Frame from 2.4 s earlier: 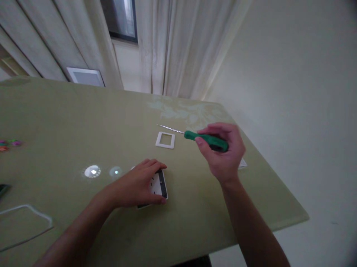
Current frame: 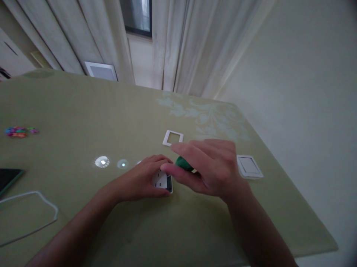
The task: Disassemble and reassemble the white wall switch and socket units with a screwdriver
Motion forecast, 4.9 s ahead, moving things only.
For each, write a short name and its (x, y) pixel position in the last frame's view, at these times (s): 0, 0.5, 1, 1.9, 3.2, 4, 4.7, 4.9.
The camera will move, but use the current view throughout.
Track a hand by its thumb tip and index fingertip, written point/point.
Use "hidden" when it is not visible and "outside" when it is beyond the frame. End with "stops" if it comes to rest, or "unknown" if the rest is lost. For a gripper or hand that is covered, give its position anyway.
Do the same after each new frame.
right hand: (171, 166)/(165, 149) (171, 167)/(164, 148) (174, 166)/(167, 144) (174, 168)/(158, 144) (170, 168)/(160, 144) (172, 162)/(158, 144) (171, 172)/(157, 145) (166, 168)/(172, 157)

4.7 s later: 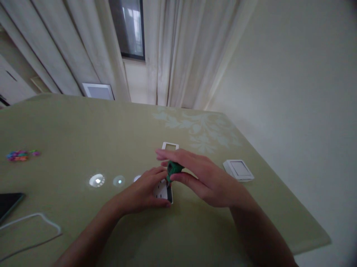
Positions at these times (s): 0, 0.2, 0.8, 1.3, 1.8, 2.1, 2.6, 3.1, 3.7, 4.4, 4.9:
green-handled screwdriver: (172, 170) (175, 169) (196, 157) (197, 149) (203, 155) (200, 157) (198, 152) (201, 151) (206, 157) (199, 159) (192, 157)
white wall socket unit: (161, 191) (161, 192) (175, 195) (175, 195) (175, 195) (175, 195) (175, 195) (175, 195) (174, 193) stops
white square cover frame: (170, 148) (170, 148) (170, 148) (170, 148) (170, 148) (171, 150) (175, 182) (179, 198) (177, 194) stops
left hand: (171, 205)/(175, 181) (171, 204)/(174, 180) (170, 177)/(172, 165) (160, 169)/(162, 161) (158, 167)/(161, 159) (163, 161)/(166, 154) (166, 183)/(163, 184) (173, 205)/(180, 189) (172, 203)/(178, 178) (167, 202)/(167, 172) (169, 203)/(168, 173)
right hand: (169, 178)/(156, 156) (164, 175)/(169, 166) (196, 150)/(194, 154) (199, 147)/(195, 147) (191, 149)/(188, 154) (191, 150)/(186, 155) (201, 148)/(197, 148) (210, 148)/(203, 147) (199, 152)/(196, 156) (197, 150)/(192, 154) (195, 154)/(196, 152)

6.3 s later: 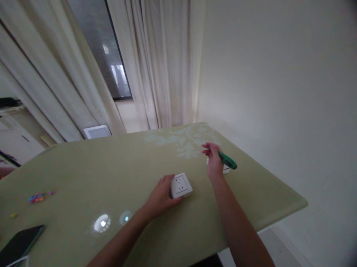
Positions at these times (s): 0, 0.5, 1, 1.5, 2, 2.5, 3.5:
green-handled screwdriver: (220, 155) (226, 153) (169, 180) (172, 175) (155, 171) (154, 175) (156, 179)
white wall socket unit: (180, 186) (205, 166) stops
white wall switch unit: (225, 168) (217, 162) (220, 161) stops
white square cover frame: (181, 185) (205, 164) stops
white square cover frame: (225, 166) (217, 161) (220, 159) stops
left hand: (179, 198)/(176, 177) (209, 177)/(199, 160) (166, 192)/(162, 174) (164, 195)/(162, 196) (141, 175)/(144, 172) (141, 176)/(144, 172) (141, 178)/(141, 175)
right hand: (210, 144)/(207, 147) (221, 147)/(223, 149) (165, 173)/(164, 170) (171, 177)/(166, 172) (174, 166)/(174, 169) (166, 177)/(167, 179) (167, 180)/(168, 182)

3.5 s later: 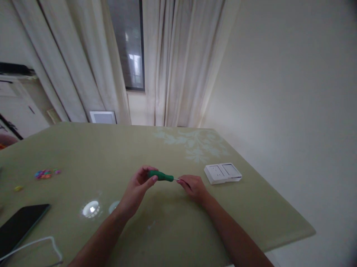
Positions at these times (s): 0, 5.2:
green-handled screwdriver: (168, 178) (214, 157)
right hand: (178, 181)/(176, 183) (218, 152)/(211, 149)

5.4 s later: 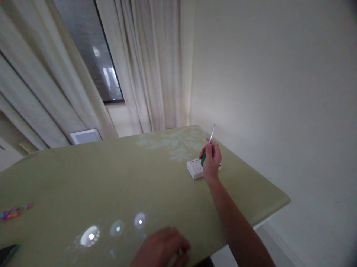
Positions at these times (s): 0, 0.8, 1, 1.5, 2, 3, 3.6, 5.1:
green-handled screwdriver: (208, 147) (217, 156) (208, 158) (182, 173) (182, 168) (189, 161) (179, 167) (152, 172)
white wall socket unit: (196, 168) (195, 168) (187, 173) (153, 196) (156, 201) (156, 201) (156, 201) (148, 217)
white wall switch unit: (219, 166) (210, 163) (200, 165) (174, 185) (176, 184) (176, 184) (176, 184) (164, 186)
white square cover frame: (196, 167) (195, 166) (187, 171) (150, 194) (130, 182) (130, 183) (134, 180) (123, 177)
white square cover frame: (220, 165) (210, 161) (200, 164) (172, 184) (173, 184) (169, 165) (160, 162) (160, 162)
right hand: (208, 143)/(204, 141) (210, 157)/(216, 161) (203, 160)/(207, 161) (178, 174)/(183, 177) (179, 172)/(181, 173) (184, 155)/(183, 160) (174, 168)/(178, 171) (144, 164)/(143, 158)

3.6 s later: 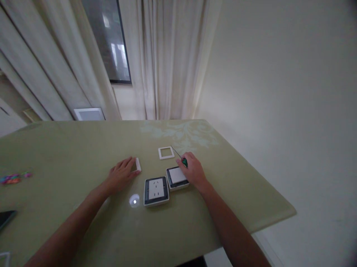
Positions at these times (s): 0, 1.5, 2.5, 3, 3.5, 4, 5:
green-handled screwdriver: (184, 160) (160, 163) (151, 172) (151, 177) (153, 182) (157, 185) (153, 181)
white wall socket unit: (156, 191) (147, 205) (145, 207) (145, 205) stops
white wall switch unit: (177, 177) (167, 178) stops
white square cover frame: (135, 165) (125, 161) stops
left hand: (136, 169)/(135, 159) (150, 186)/(153, 187) (151, 197)/(154, 190) (152, 196)/(157, 189) stops
right hand: (178, 160)/(182, 163) (151, 153)/(151, 146) (147, 175)/(141, 169) (146, 172)/(150, 171) (146, 173)/(152, 173) (152, 180)/(151, 177) (148, 173)/(148, 172)

